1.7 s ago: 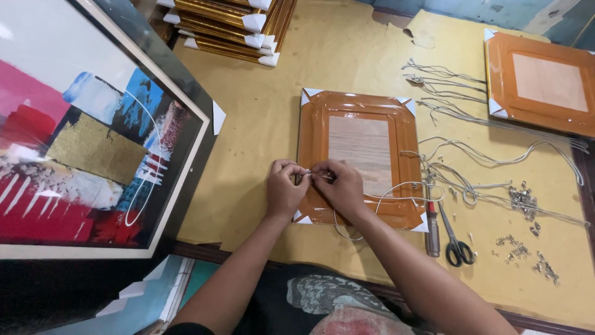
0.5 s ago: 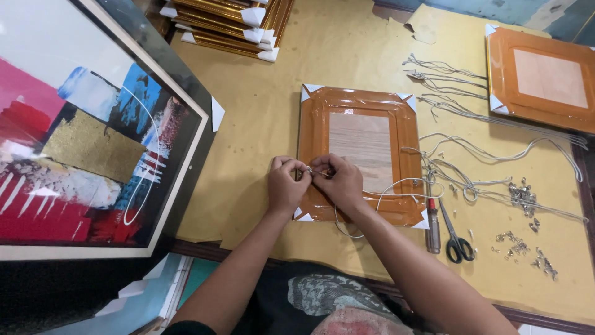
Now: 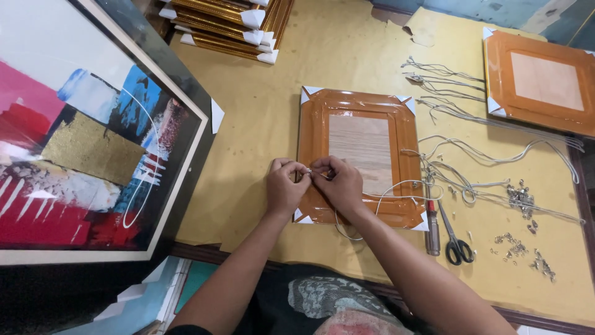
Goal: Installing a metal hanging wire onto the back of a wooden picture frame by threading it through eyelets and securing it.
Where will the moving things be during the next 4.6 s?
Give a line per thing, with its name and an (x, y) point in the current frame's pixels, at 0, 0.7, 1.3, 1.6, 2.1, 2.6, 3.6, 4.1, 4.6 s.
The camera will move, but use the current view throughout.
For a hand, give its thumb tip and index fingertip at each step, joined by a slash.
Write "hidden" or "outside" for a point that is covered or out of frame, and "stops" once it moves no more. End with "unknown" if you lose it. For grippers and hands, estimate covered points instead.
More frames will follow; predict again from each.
left hand: (306, 177)/(304, 175) (305, 174)/(309, 163) (304, 173)/(308, 165) (305, 173)/(308, 167) (304, 171)/(307, 169) (303, 173)/(309, 168) (302, 163)/(298, 156) (305, 175)/(303, 170) (305, 177)/(302, 175)
right hand: (312, 177)/(315, 167) (312, 177)/(314, 166) (313, 176)/(313, 166) (313, 178)/(312, 167) (314, 177)/(312, 168) (312, 177)/(312, 168) (326, 168)/(327, 164) (313, 172)/(315, 169) (313, 178)/(317, 177)

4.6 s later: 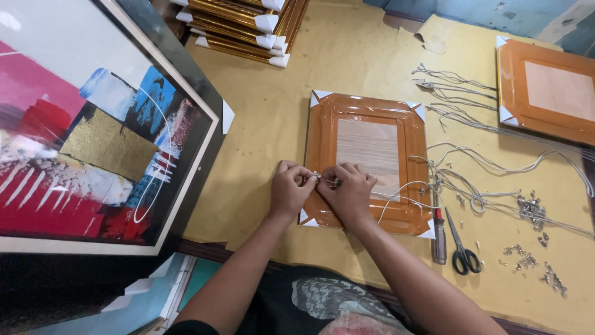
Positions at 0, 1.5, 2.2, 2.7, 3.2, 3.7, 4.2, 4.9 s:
left hand: (313, 179)/(310, 178) (316, 177)/(316, 170) (315, 175)/(315, 176) (316, 177)/(315, 175) (317, 179)/(315, 171) (313, 180)/(311, 178) (313, 182)/(311, 180) (313, 177)/(318, 164)

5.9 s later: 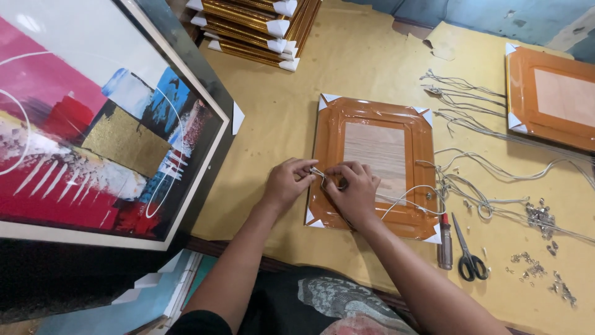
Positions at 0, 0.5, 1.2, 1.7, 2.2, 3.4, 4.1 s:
white hanging wire: (394, 200) (348, 189) (374, 199) (386, 194) (376, 184) (525, 244) (484, 233)
orange-taped wooden picture frame: (374, 165) (374, 165) (374, 165) (374, 165) (374, 165) (390, 172) (385, 172)
left hand: (313, 179)/(317, 161) (294, 157)/(295, 158) (343, 162)/(346, 158) (375, 200)/(374, 182) (381, 190)/(360, 162) (356, 208)/(339, 173) (354, 208)/(327, 171)
right hand: (327, 182)/(328, 174) (344, 193)/(347, 187) (402, 202)/(402, 206) (405, 209)/(394, 186) (389, 191)/(386, 187) outside outside/(586, 240)

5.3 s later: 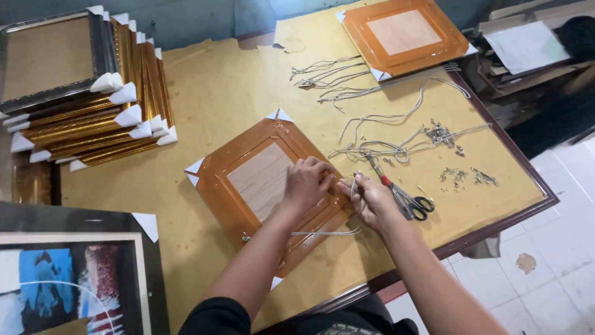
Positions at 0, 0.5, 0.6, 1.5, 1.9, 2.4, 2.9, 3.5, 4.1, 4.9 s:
right hand: (357, 177)/(354, 177) (351, 177)/(351, 177) (350, 177)/(351, 177) (353, 175)/(350, 175) (346, 177)/(344, 178) (348, 172)/(348, 171) (338, 180)/(342, 172) (334, 182)/(342, 171) (337, 181)/(339, 173) (340, 183)/(337, 177)

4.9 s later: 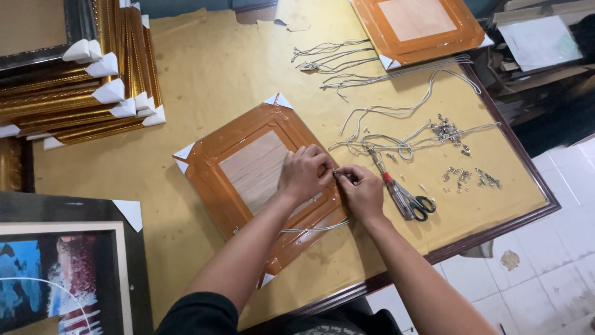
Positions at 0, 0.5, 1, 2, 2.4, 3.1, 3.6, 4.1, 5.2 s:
right hand: (340, 177)/(338, 170) (339, 176)/(345, 162) (338, 176)/(340, 163) (337, 175)/(345, 159) (337, 175)/(342, 160) (342, 169)/(347, 162) (339, 172)/(340, 164) (338, 174)/(337, 170) (351, 169)/(346, 172)

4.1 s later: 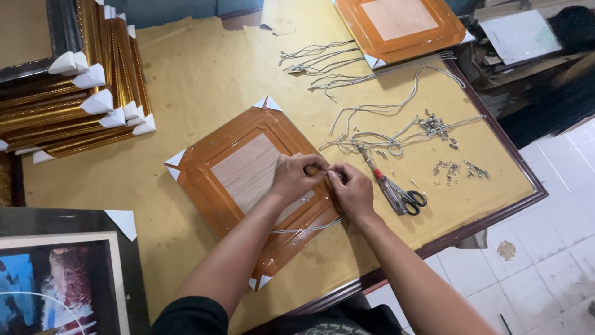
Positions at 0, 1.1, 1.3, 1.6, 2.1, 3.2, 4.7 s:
right hand: (329, 173)/(328, 168) (342, 168)/(337, 170) (340, 171)/(335, 172) (338, 171)/(331, 170) (329, 172)/(335, 172) stops

